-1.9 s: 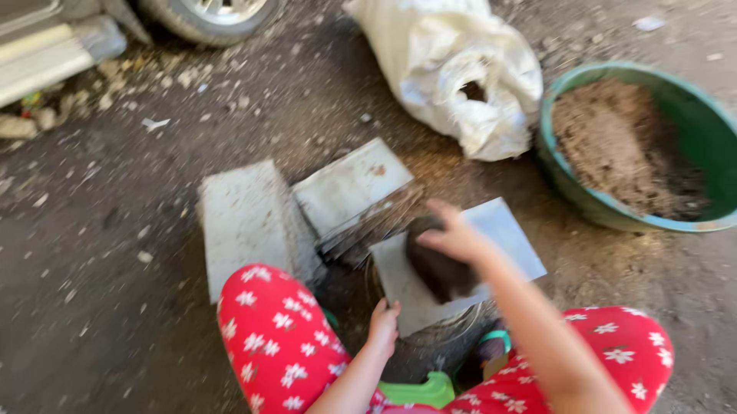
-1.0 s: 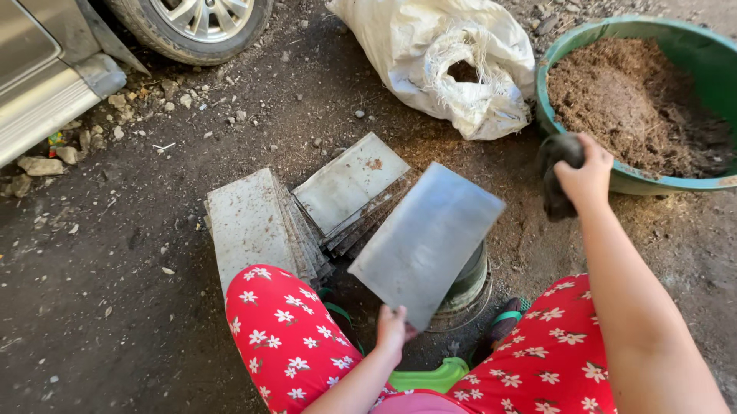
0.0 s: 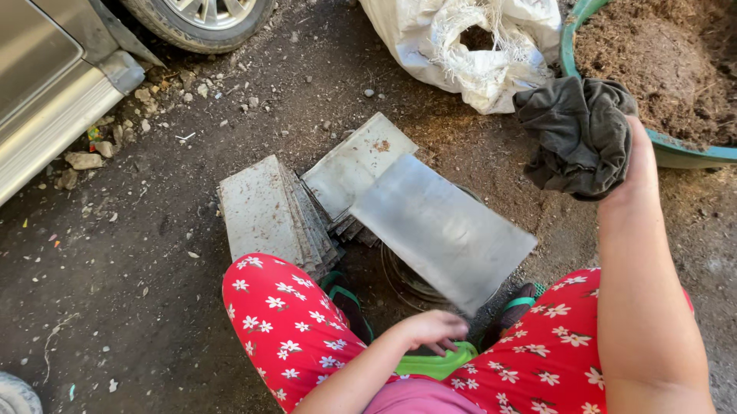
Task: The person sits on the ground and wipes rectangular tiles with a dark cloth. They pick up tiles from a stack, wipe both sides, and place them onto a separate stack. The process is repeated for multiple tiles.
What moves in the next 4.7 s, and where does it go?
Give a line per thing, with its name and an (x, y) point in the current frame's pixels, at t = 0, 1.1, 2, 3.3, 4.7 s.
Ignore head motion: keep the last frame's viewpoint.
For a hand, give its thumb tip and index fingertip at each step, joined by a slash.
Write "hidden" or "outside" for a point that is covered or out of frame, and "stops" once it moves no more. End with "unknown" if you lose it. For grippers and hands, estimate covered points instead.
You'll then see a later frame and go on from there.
dark cloth: (576, 136) (380, 228) (394, 225) (430, 150) (461, 228)
gray rectangular tile: (443, 233) (458, 253) (440, 239) (412, 220) outside
left hand: (464, 330)/(466, 327) (369, 245)/(372, 245) (363, 238)/(363, 247) (343, 238)/(340, 241) (374, 234)/(380, 224)
right hand: (614, 109)/(599, 101) (376, 261)/(364, 234) (405, 277)/(394, 257) (431, 228)/(419, 197) outside

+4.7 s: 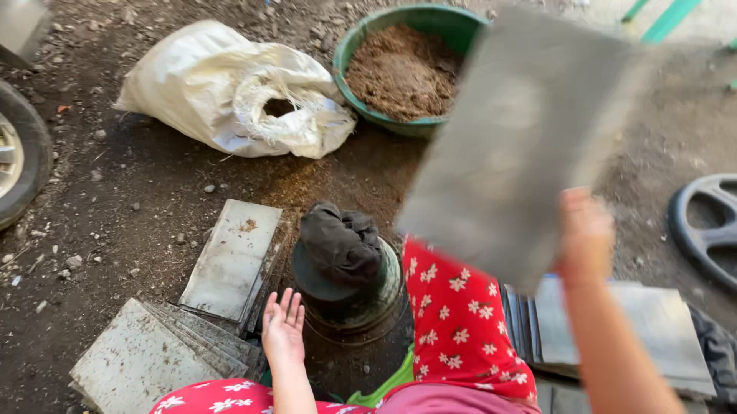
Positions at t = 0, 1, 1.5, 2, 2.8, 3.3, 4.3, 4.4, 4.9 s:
gray rectangular tile: (524, 147) (616, 337) (620, 335) hidden hidden hidden hidden hidden hidden
gray rectangular tile with a bent edge: (231, 259) (231, 259) (231, 259) (231, 259) (238, 263) (245, 244) (164, 233) (201, 238) (179, 257)
left hand: (274, 305)/(275, 292) (246, 330)/(249, 319) (250, 332)/(251, 321) (180, 310)/(177, 311) (253, 302)/(228, 321) (275, 278)/(282, 283) (159, 265)/(154, 265) (187, 270)/(186, 267) (156, 282)/(149, 285)
right hand: (557, 206)/(554, 198) (598, 366)/(595, 369) (592, 355)/(578, 360) unknown

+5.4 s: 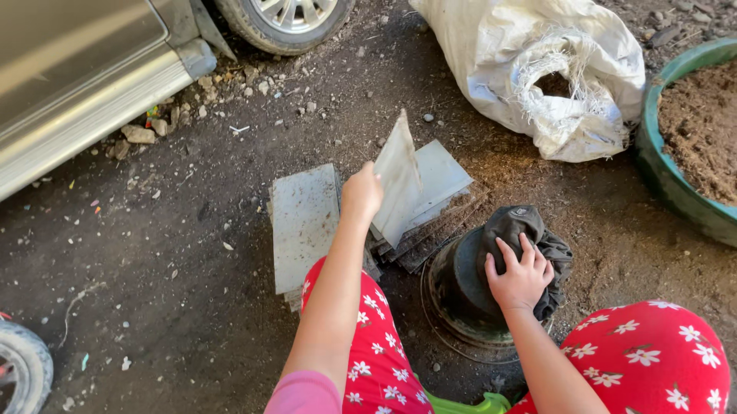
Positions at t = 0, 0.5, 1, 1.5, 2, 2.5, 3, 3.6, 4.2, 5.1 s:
dark cloth: (525, 248) (523, 248) (521, 246) (570, 219) (449, 271) (620, 203) (476, 236) (498, 207) (592, 244) (599, 188)
gray rectangular tile with a bent edge: (395, 179) (394, 193) (387, 203) (443, 223) (495, 267) (490, 269) (484, 278) (489, 272) (476, 274) (485, 261)
left hand: (380, 178)/(373, 176) (372, 187)/(366, 184) (366, 180)/(358, 179) (376, 227)/(374, 220) (409, 270)/(414, 264) (412, 273)/(416, 273) (403, 280)/(410, 286) (413, 275)/(417, 279) (405, 280)/(410, 283) (526, 190)/(544, 203)
right hand: (490, 256)/(499, 240) (489, 256)/(499, 239) (481, 260)/(496, 233) (569, 212)/(580, 185) (435, 296)/(423, 269) (579, 205)/(574, 181) (459, 248)/(445, 238) (484, 239)/(468, 225) (572, 265)/(565, 248) (602, 209)/(607, 173)

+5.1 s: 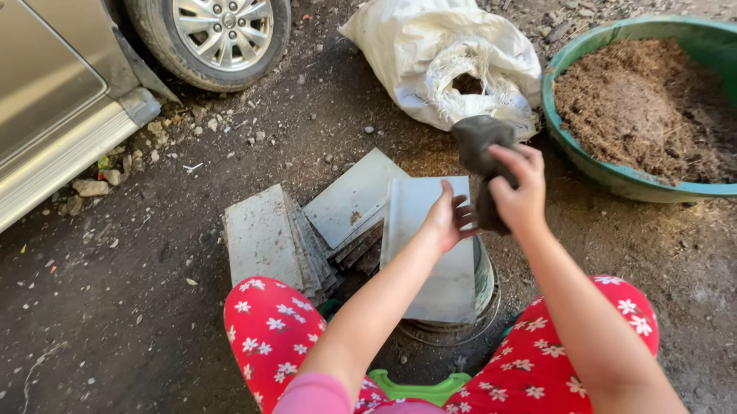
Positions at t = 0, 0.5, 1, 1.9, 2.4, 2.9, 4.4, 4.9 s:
dark cloth: (489, 164) (565, 158) (562, 159) (388, 232) (466, 215) (470, 192) (432, 234) (408, 130)
gray rectangular tile with a bent edge: (428, 250) (425, 251) (432, 260) (436, 255) (436, 271) (425, 261) (419, 259) (418, 207)
left hand: (447, 179)/(468, 188) (452, 179)/(437, 179) (425, 219)/(394, 188) (359, 267)/(360, 271) (360, 279)/(354, 279) (360, 274)/(357, 272) (352, 257)/(358, 254) (348, 223)/(348, 214)
right hand: (499, 182)/(494, 151) (550, 164)/(551, 137) (556, 159)/(561, 132) (385, 253)/(372, 236) (446, 223)/(440, 210) (458, 203)/(451, 188) (428, 252)/(417, 235) (429, 169)/(410, 141)

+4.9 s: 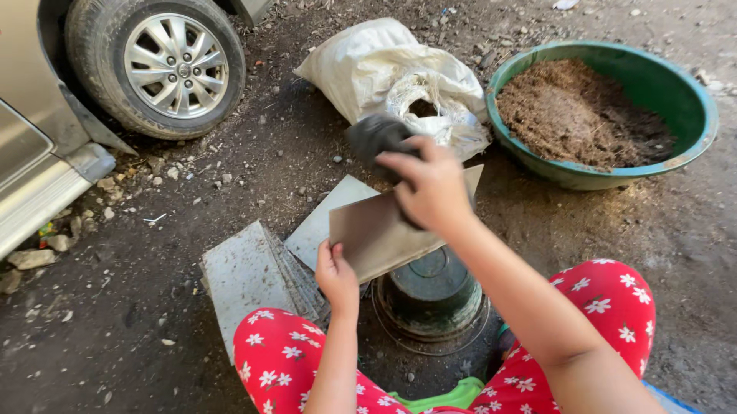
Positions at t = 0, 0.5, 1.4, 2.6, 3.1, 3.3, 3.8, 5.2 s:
dark cloth: (389, 152) (510, 205) (506, 202) (517, 193) (415, 246) (490, 212) (417, 274) (492, 174)
gray rectangular tile with a bent edge: (401, 224) (391, 236) (419, 265) (424, 279) (432, 282) (434, 282) (421, 274) (412, 282)
left hand: (335, 250)/(334, 241) (317, 263)/(321, 262) (359, 312)/(357, 303) (373, 322)/(372, 320) (369, 318)/(370, 319) (370, 317)/(371, 317) (364, 312)/(365, 310) (393, 232)/(365, 217)
right hand: (412, 185)/(393, 161) (505, 190)/(498, 174) (523, 188)/(516, 169) (492, 202)/(487, 177) (407, 266)/(396, 249) (470, 219)/(465, 203) (410, 298)/(394, 282) (494, 168)/(501, 143)

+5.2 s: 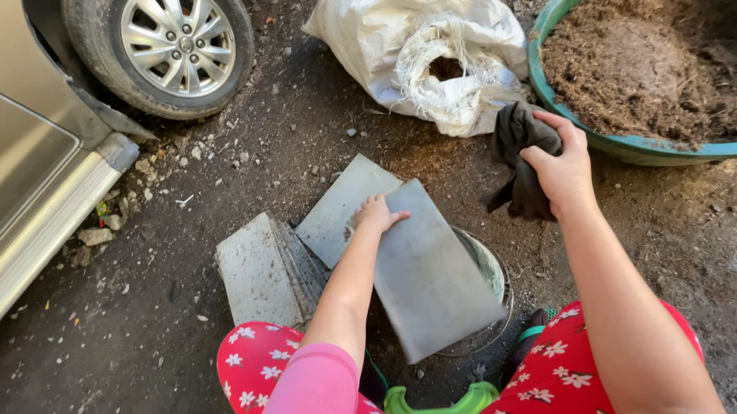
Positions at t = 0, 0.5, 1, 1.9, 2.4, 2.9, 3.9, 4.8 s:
dark cloth: (522, 159) (392, 234) (500, 209) (527, 221) (449, 247) (462, 163) (472, 253) (472, 253)
gray rectangular tile with a bent edge: (432, 270) (451, 237) (445, 274) (434, 262) (420, 256) (417, 242) (378, 195) outside
left hand: (410, 216)/(381, 198) (374, 271)/(370, 273) (381, 302)/(377, 304) (371, 286)/(371, 295) (363, 283)/(365, 282) (358, 278)/(357, 278) (305, 283)/(308, 271) (336, 262)/(335, 242)
right hand: (524, 153)/(536, 118) (390, 255)/(375, 234) (483, 219)/(474, 203) (512, 246)/(504, 228) (445, 276)/(430, 258) (456, 201)/(439, 175) (423, 272)/(427, 231) outside

